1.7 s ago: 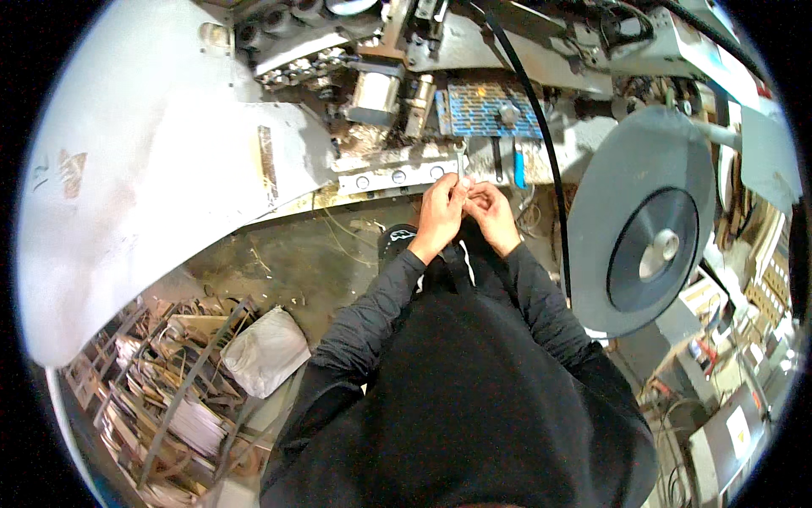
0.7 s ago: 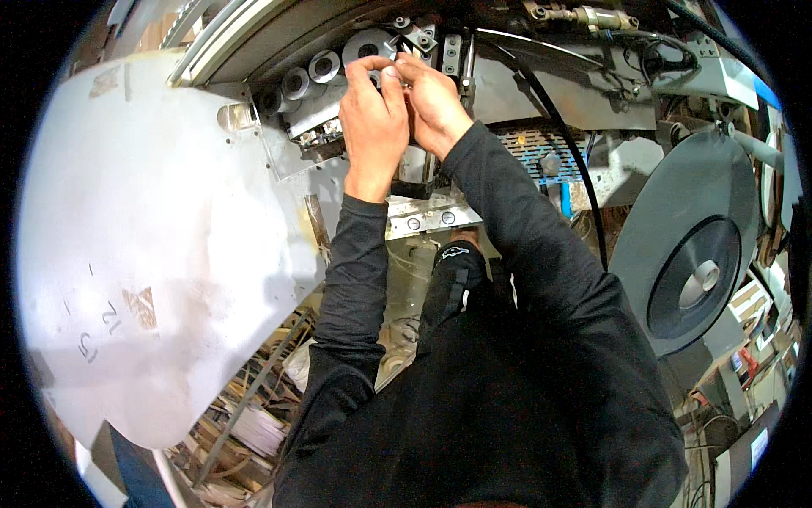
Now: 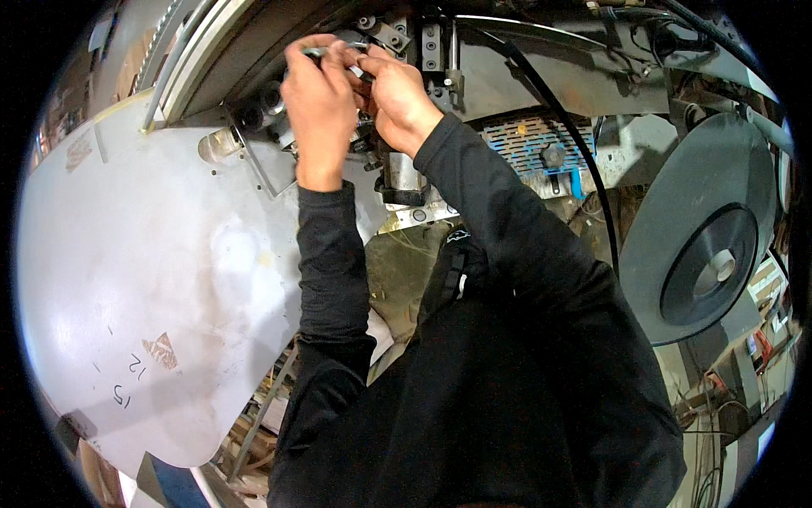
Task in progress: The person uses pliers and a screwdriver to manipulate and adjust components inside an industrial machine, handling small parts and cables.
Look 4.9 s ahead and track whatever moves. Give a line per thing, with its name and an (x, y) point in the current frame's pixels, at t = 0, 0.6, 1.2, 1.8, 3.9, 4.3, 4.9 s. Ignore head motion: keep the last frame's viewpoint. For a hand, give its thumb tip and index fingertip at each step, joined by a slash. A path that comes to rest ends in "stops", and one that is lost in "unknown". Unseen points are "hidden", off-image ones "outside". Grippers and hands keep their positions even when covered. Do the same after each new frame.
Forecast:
small silver wrench: (332, 50) (318, 44) (324, 41) (324, 55) (365, 73) (382, 69) (384, 62)
left hand: (341, 45)/(332, 47) (315, 38)/(314, 41) (319, 34)/(318, 36) (321, 54)/(314, 53) (383, 83)/(369, 75) (406, 75)/(387, 68) (428, 79)/(404, 65)
right hand: (359, 55)/(343, 51) (360, 56)/(346, 47) (361, 60)/(354, 45) (360, 63)/(362, 48) (385, 48)/(367, 18) (377, 45)/(362, 36) (385, 44)/(368, 36)

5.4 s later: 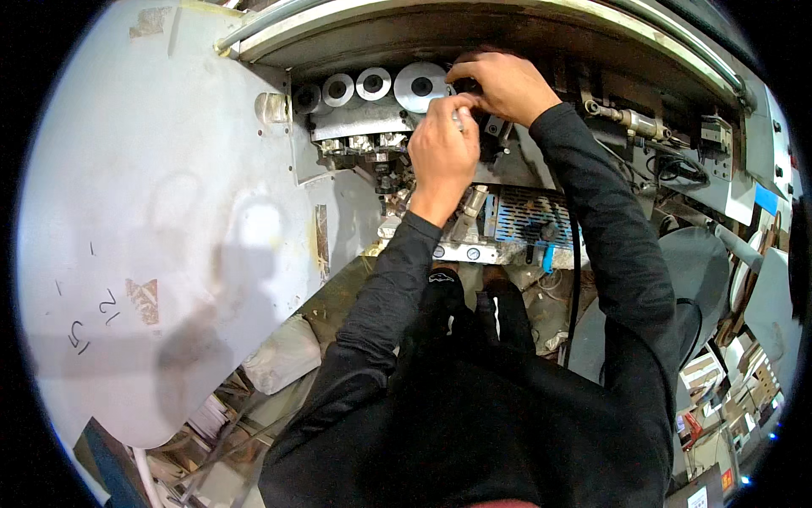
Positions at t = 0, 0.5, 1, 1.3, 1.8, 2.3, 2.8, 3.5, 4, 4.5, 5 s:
small silver wrench: (455, 112) (442, 74) (406, 78) (445, 79) (452, 77) (396, 100) (459, 108) (425, 113) (402, 117) (424, 125) (451, 107)
left hand: (468, 111)/(460, 102) (429, 44)/(432, 58) (387, 54)/(392, 69) (448, 80)/(442, 82) (460, 76)/(468, 93) (396, 101)/(408, 99) (474, 127)/(468, 114) (454, 71)/(457, 84) (386, 96)/(398, 88) (432, 136)/(417, 119) (471, 133)/(462, 127)
right hand: (460, 92)/(455, 73) (471, 85)/(464, 58) (479, 79)/(476, 56) (473, 80)/(472, 61) (479, 89)/(475, 67) (466, 90)/(468, 72) (462, 90)/(460, 77) stops

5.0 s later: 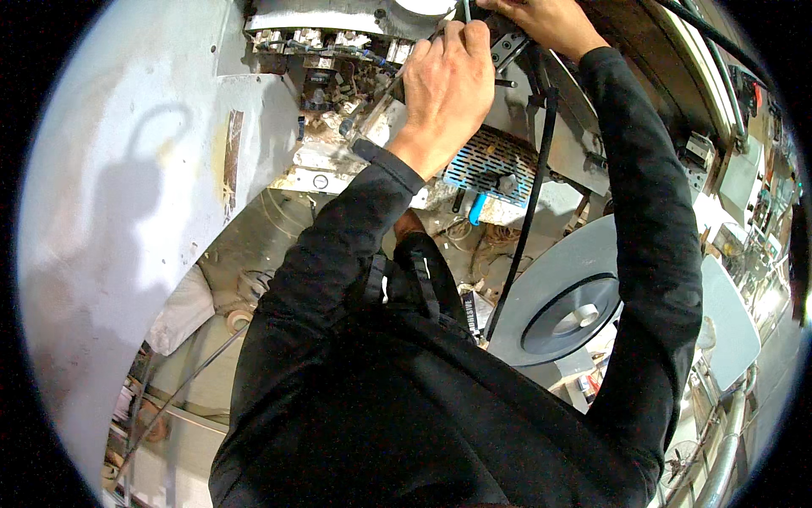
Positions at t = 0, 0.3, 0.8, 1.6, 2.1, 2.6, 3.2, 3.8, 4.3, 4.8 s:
small silver wrench: (467, 15) (475, 16) (484, 16) (509, 30) hidden hidden (311, 90) hidden hidden hidden
small metal roller with bolt: hidden hidden hidden hidden hidden hidden hidden (483, 222) (484, 224) (474, 254)
left hand: (478, 52)/(473, 41) (488, 56)/(485, 46) (503, 59)/(496, 44) (491, 22)/(489, 11) outside outside/(391, 2) (326, 97)/(336, 96) (426, 217)/(426, 205) (338, 235)/(335, 232) (124, 263)/(135, 252)
right hand: outside outside outside (486, 2)/outside outside (494, 12)/outside (529, 48)/(550, 27) (470, 230)/(481, 226) (493, 219)/(479, 225) (516, 195)/(501, 198)

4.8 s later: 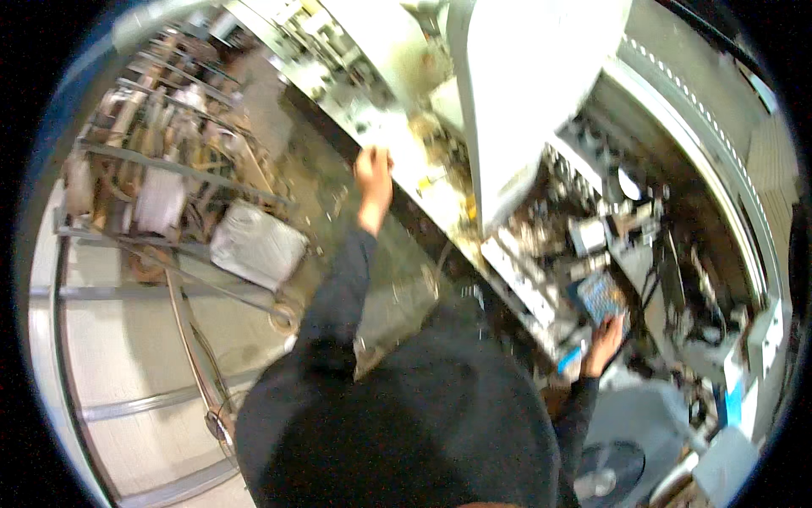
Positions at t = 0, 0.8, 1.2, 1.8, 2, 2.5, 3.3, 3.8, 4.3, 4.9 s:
small metal roller with bolt: (570, 357) (543, 383) (539, 401) (593, 393) (586, 396) (571, 377) (583, 367) (602, 349) (617, 342) (621, 337)
yellow air blow gun: (469, 207) (474, 196) (442, 265) (632, 196) (629, 196) (634, 210) (615, 194) (619, 212) (620, 215) (641, 209)
left hand: (385, 148)/(392, 155) (474, 208)/(462, 194) (444, 260)/(448, 259) (629, 206)/(615, 195) (628, 207)/(614, 194) (627, 214)/(617, 206) (622, 192)/(603, 198) (628, 227)/(611, 214) (631, 226)/(622, 213) (649, 215)/(639, 208)
right hand: (619, 319)/(608, 321) (537, 380)/(526, 382) (535, 395)/(525, 397) (593, 388)/(583, 392) (587, 392)/(577, 395) (568, 375)/(559, 380) (580, 359)/(570, 366) (600, 344)/(591, 353) (616, 337)/(607, 345) (621, 330)/(614, 340)

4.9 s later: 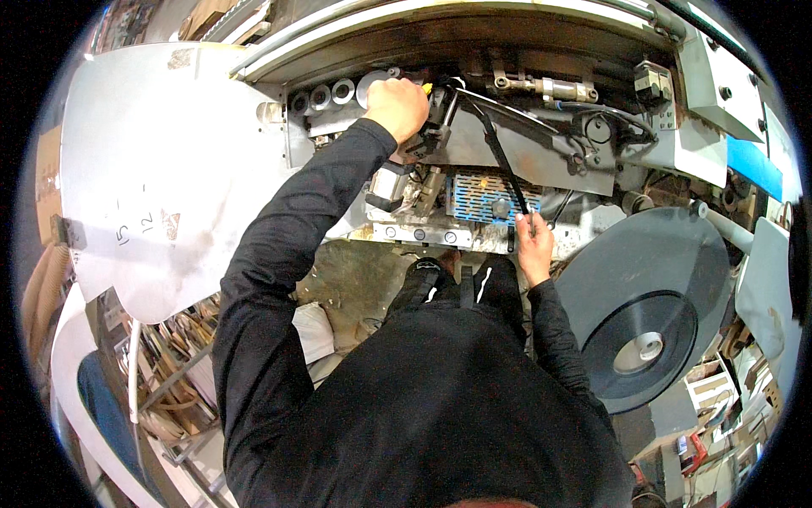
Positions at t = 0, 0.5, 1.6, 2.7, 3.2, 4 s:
small metal roller with bolt: (528, 218) (532, 216) (489, 232) (477, 243) (476, 239) (472, 234)
yellow air blow gun: (425, 89) (359, 103) (395, 115) hidden (390, 112) (390, 114)
left hand: (419, 99)/(405, 104) (365, 113)/(336, 122) (396, 125)/(391, 129) (388, 117)/(390, 119) (383, 121)/(384, 125) (383, 123)/(384, 125)
right hand: (518, 215)/(522, 227) (523, 211)/(525, 222) (485, 230)/(491, 245) (472, 244)/(477, 261) (472, 239)/(477, 255) (468, 234)/(472, 249)

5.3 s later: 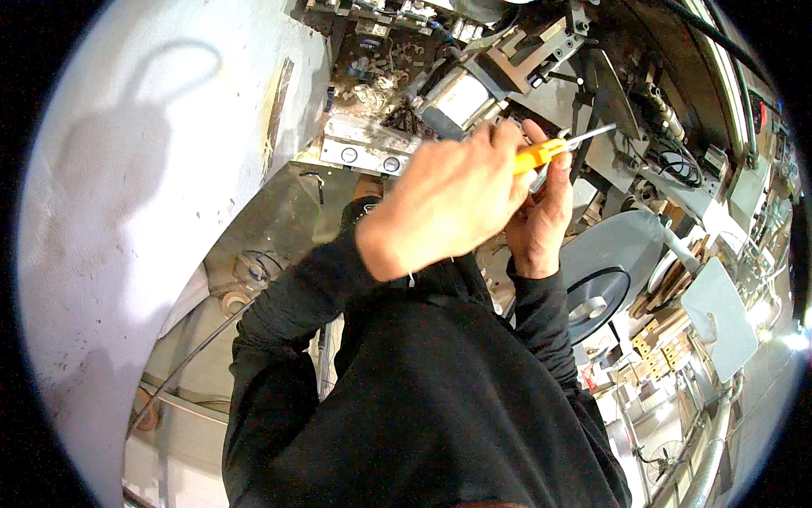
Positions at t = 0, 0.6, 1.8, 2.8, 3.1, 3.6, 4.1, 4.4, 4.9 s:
small metal roller with bolt: hidden hidden (540, 275) (506, 246) (499, 242) (497, 236) (505, 226) (527, 256) (527, 238)
yellow air blow gun: (539, 154) (541, 217) (514, 286) (480, 262) (475, 260) (474, 255) (479, 247) (503, 275) (499, 260)
blue utility knife: (499, 195) (499, 195) (478, 236) outside (528, 18) (485, 11) (443, 60) (461, 196) hidden
left hand: (524, 174)/(501, 145) (518, 221)/(506, 201) (479, 239)/(466, 214) (513, 20)/(510, 15) (500, 22)/(502, 10) (469, 18)/(455, 6) (430, 83)/(423, 71) (444, 205)/(441, 191) (486, 236)/(486, 213)
right hand: (566, 154)/(529, 132) (572, 214)/(545, 199) (537, 277)/(521, 282) (500, 247)/(486, 259) (491, 242)/(485, 261) (488, 236)/(482, 254) (498, 229)/(487, 246) (525, 256)/(510, 270) (526, 239)/(508, 255)

